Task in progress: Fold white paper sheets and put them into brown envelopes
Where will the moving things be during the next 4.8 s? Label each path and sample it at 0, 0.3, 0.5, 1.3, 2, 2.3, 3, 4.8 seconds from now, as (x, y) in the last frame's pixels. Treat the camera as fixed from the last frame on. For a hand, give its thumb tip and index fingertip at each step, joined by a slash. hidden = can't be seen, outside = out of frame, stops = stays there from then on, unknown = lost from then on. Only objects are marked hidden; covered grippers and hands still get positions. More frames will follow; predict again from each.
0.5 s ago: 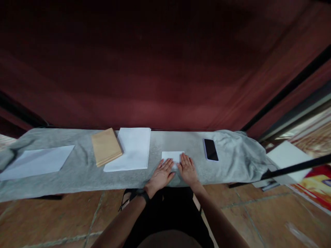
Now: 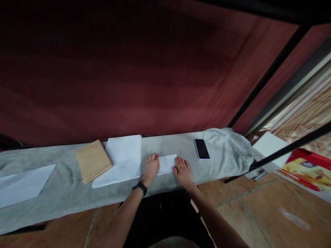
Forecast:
right hand: (175, 168)/(176, 159) (175, 169)/(174, 160) (166, 173)/(168, 160) (180, 164)/(180, 159) (172, 168)/(171, 161) (173, 167)/(175, 159) (174, 168)/(175, 159) (168, 170)/(168, 161)

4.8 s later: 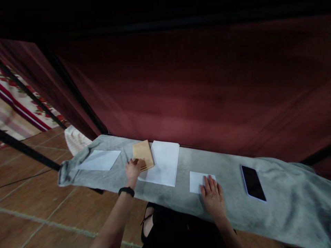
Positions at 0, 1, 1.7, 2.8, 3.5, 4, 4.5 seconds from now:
brown envelope: (143, 155) (152, 161) (168, 162) (168, 161) (178, 170) (186, 187) (190, 191)
left hand: (144, 161)/(141, 162) (159, 173)/(151, 177) (188, 184)/(193, 187) (177, 178)/(179, 173) (190, 196)/(190, 179) (192, 215)/(198, 180) (197, 211)/(205, 185)
right hand: (204, 190)/(205, 179) (203, 188)/(206, 178) (200, 188)/(201, 178) (209, 192)/(212, 180) (191, 183)/(187, 178) (204, 200)/(197, 192) (209, 198)/(208, 199)

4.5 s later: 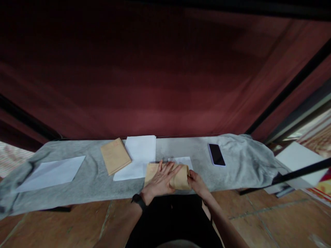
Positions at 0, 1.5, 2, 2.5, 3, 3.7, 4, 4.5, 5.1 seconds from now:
folded white paper sheet: (182, 163) (182, 163) (182, 163) (181, 165) (186, 161) (187, 168) stops
brown envelope: (167, 176) (177, 187) (175, 188) (154, 176) (152, 176) (153, 176) (156, 176) (166, 174) (168, 174)
left hand: (176, 191)/(180, 167) (170, 198)/(178, 175) (171, 196)/(183, 181) (157, 186)/(158, 165) (155, 185)/(153, 165) (157, 187)/(155, 166) (159, 187)/(157, 166) (168, 187)/(168, 165) (169, 185)/(170, 164)
right hand: (184, 177)/(184, 178) (198, 186)/(196, 186) (188, 193)/(186, 190) (188, 165)/(191, 164) (195, 163)/(195, 163) (196, 167)/(194, 169) (195, 168)/(194, 173) (182, 173)/(180, 176) (185, 172)/(185, 174)

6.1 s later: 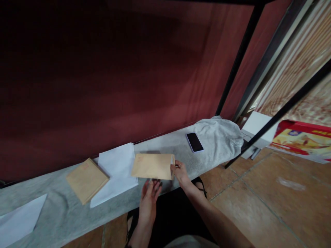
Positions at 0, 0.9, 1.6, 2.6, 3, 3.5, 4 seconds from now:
brown envelope: (153, 169) (159, 159) stops
left hand: (152, 182)/(150, 180) (156, 172)/(156, 168) (167, 160)/(167, 154) (165, 159)/(166, 152) (164, 176)/(166, 168) (160, 181)/(164, 175) (160, 181)/(164, 174)

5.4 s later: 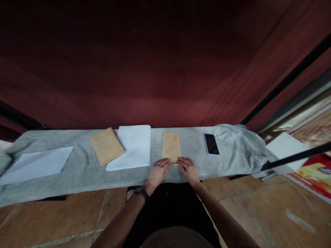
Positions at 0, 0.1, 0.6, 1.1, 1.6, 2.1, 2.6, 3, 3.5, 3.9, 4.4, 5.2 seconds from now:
left hand: (169, 167)/(171, 164) (169, 166)/(171, 164) (167, 163)/(167, 163) (168, 167)/(172, 163) (174, 170)/(175, 160) (181, 144)/(180, 138) (180, 149)/(181, 143) (179, 159)/(181, 152) (174, 175)/(176, 163) (174, 175)/(176, 164) (173, 175)/(176, 164) (166, 165)/(165, 154)
right hand: (180, 165)/(176, 162) (180, 164)/(177, 163) (182, 163)/(179, 161) (175, 172)/(172, 163) (180, 172)/(176, 164) (179, 170)/(176, 163) (180, 171)/(176, 163) (180, 171)/(176, 165) (179, 172)/(176, 164) (178, 155)/(176, 149) (176, 147)/(176, 141) (177, 170)/(174, 163)

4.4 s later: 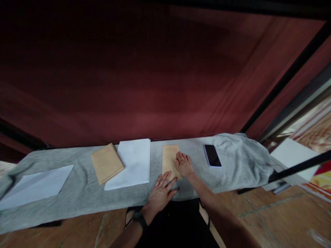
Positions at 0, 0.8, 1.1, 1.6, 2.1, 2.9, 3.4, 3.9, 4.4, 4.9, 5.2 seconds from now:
left hand: (174, 192)/(177, 179) (166, 181)/(165, 169) (165, 175)/(163, 164) (174, 175)/(170, 168) (168, 179)/(167, 169) (174, 156)/(172, 148) (178, 158)/(180, 151) (180, 166)/(182, 158) (180, 179)/(180, 167) (174, 199)/(175, 181) (172, 200)/(173, 182)
right hand: (176, 161)/(176, 154) (178, 186)/(174, 178) (175, 183)/(173, 176) (179, 172)/(178, 177) (180, 184)/(176, 176) (176, 187)/(173, 176) (176, 187)/(174, 176) (176, 187)/(175, 176) (178, 187)/(176, 177) (184, 188)/(182, 177) (182, 183)/(179, 174)

